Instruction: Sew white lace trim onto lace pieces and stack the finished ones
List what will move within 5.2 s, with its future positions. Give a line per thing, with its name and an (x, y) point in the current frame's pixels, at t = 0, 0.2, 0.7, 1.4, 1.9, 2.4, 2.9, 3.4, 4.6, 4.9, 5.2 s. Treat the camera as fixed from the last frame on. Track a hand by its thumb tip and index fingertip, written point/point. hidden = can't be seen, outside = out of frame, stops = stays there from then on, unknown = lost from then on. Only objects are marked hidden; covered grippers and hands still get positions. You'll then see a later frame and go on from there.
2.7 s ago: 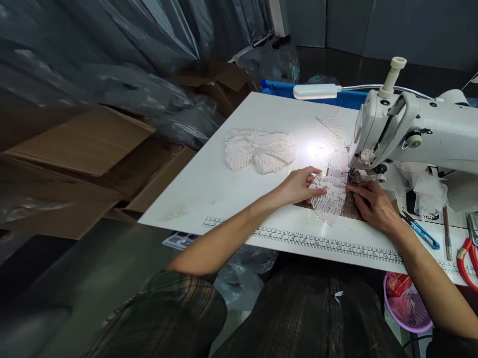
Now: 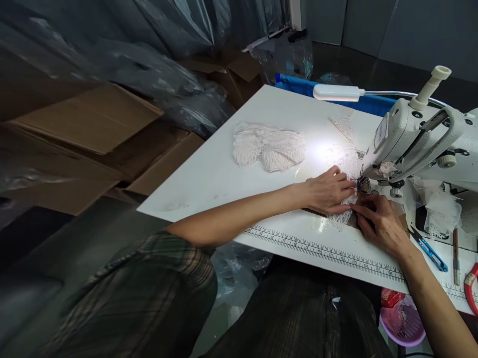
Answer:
white lace piece: (341, 207) (341, 207) (343, 206) (345, 204) (346, 207) (348, 201) (348, 188) stops
left hand: (350, 208)/(350, 197) (351, 204)/(352, 193) (350, 203)/(355, 191) (351, 204)/(354, 192) (349, 206)/(351, 197) (351, 198)/(354, 188) (354, 181)/(354, 170) (349, 202)/(350, 199) (351, 202)/(348, 205) stops
right hand: (358, 214)/(346, 205) (358, 212)/(347, 203) (359, 212)/(348, 202) (360, 210)/(349, 203) (360, 211)/(350, 200) (359, 203)/(354, 191) (359, 204)/(353, 190) (372, 200)/(365, 192) (362, 214)/(348, 208) (364, 207)/(354, 194) (363, 208)/(354, 194)

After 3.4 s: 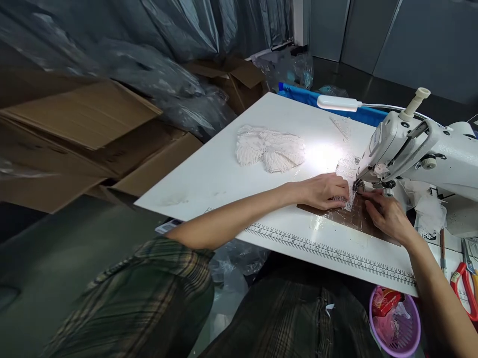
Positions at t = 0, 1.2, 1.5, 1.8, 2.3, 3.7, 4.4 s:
white lace piece: (347, 186) (346, 187) (346, 189) (346, 189) (348, 180) (345, 170) (345, 168)
left hand: (345, 203)/(345, 201) (347, 203)/(344, 206) (346, 205)/(343, 207) (346, 205)/(341, 208) (341, 212)/(338, 210) (342, 210)/(348, 195) (343, 209)/(349, 192)
right hand: (366, 201)/(359, 195) (357, 215)/(344, 210) (359, 209)/(350, 196) (358, 209)/(349, 197) (357, 210)/(348, 200) (358, 206)/(350, 195) (372, 190)/(366, 194)

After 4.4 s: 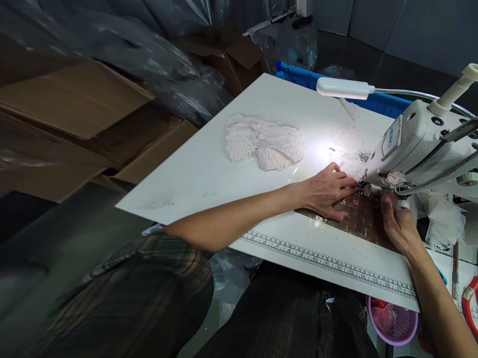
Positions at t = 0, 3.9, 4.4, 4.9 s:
white lace piece: hidden hidden (240, 141) (261, 141)
left hand: (347, 213)/(354, 193) (324, 152)/(324, 145) (252, 121)/(249, 122) (261, 131)/(263, 131)

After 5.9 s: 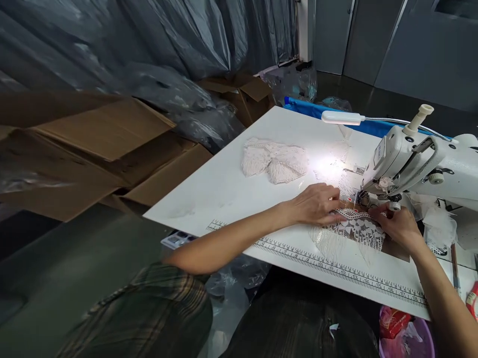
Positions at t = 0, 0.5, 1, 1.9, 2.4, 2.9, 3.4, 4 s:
white lace piece: (347, 184) (350, 178) (351, 174) stops
white lace piece: (353, 230) (344, 229) (332, 231) (336, 220) (335, 219) (335, 220) (334, 218) (338, 225)
left hand: (345, 217)/(340, 204) (349, 181)/(355, 174) (344, 213)/(334, 211) (338, 206)/(338, 192) (337, 206)/(336, 192) (339, 206)/(336, 192) (336, 203)/(336, 191) (349, 215)/(346, 207)
right hand: (371, 209)/(376, 216) (370, 213)/(371, 211) (353, 216)/(347, 213) (361, 220)/(349, 208) (361, 220)/(348, 209) (361, 226)/(346, 219) stops

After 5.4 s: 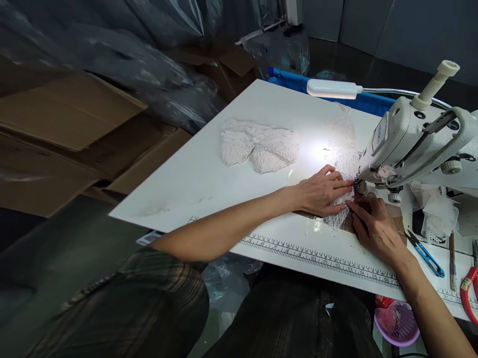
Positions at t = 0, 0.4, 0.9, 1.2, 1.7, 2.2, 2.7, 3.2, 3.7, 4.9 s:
white lace piece: (338, 209) (340, 209) (339, 211) (342, 207) (345, 201) (346, 194) (346, 196) (347, 193) (347, 190) (347, 183)
left hand: (344, 206)/(350, 193) (346, 206)/(352, 192) (345, 206)/(350, 200) (348, 202)/(350, 194) (351, 197)/(353, 184) (339, 202)/(344, 197) (343, 205)/(340, 207) (348, 201)/(348, 202) (345, 208)/(345, 211) (341, 220)/(338, 216)
right hand: (355, 215)/(345, 202) (356, 213)/(345, 202) (355, 213)/(345, 201) (354, 210)/(349, 195) (359, 208)/(356, 189) (376, 210)/(369, 198) (349, 218)/(349, 207) (357, 210)/(351, 201) (356, 218)/(345, 212) (358, 212)/(347, 201)

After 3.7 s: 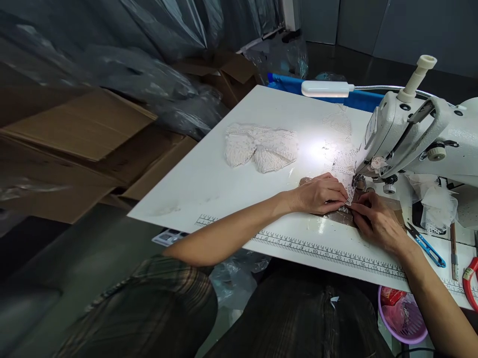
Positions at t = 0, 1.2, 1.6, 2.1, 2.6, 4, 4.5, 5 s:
white lace piece: (345, 186) (345, 179) (345, 171) (343, 165) (341, 159) (343, 164) stops
white lace piece: hidden hidden hidden hidden hidden hidden (238, 144) (321, 209)
left hand: (344, 203)/(344, 207) (341, 215)/(338, 211) (342, 213)/(343, 202) (344, 211)/(346, 195) (344, 209)/(348, 189) (325, 180)/(325, 154) (252, 138)/(255, 139) (325, 209)/(327, 211)
right hand: (355, 212)/(345, 207) (357, 207)/(347, 197) (358, 203)/(349, 191) (359, 204)/(349, 191) (366, 200)/(357, 190) unknown

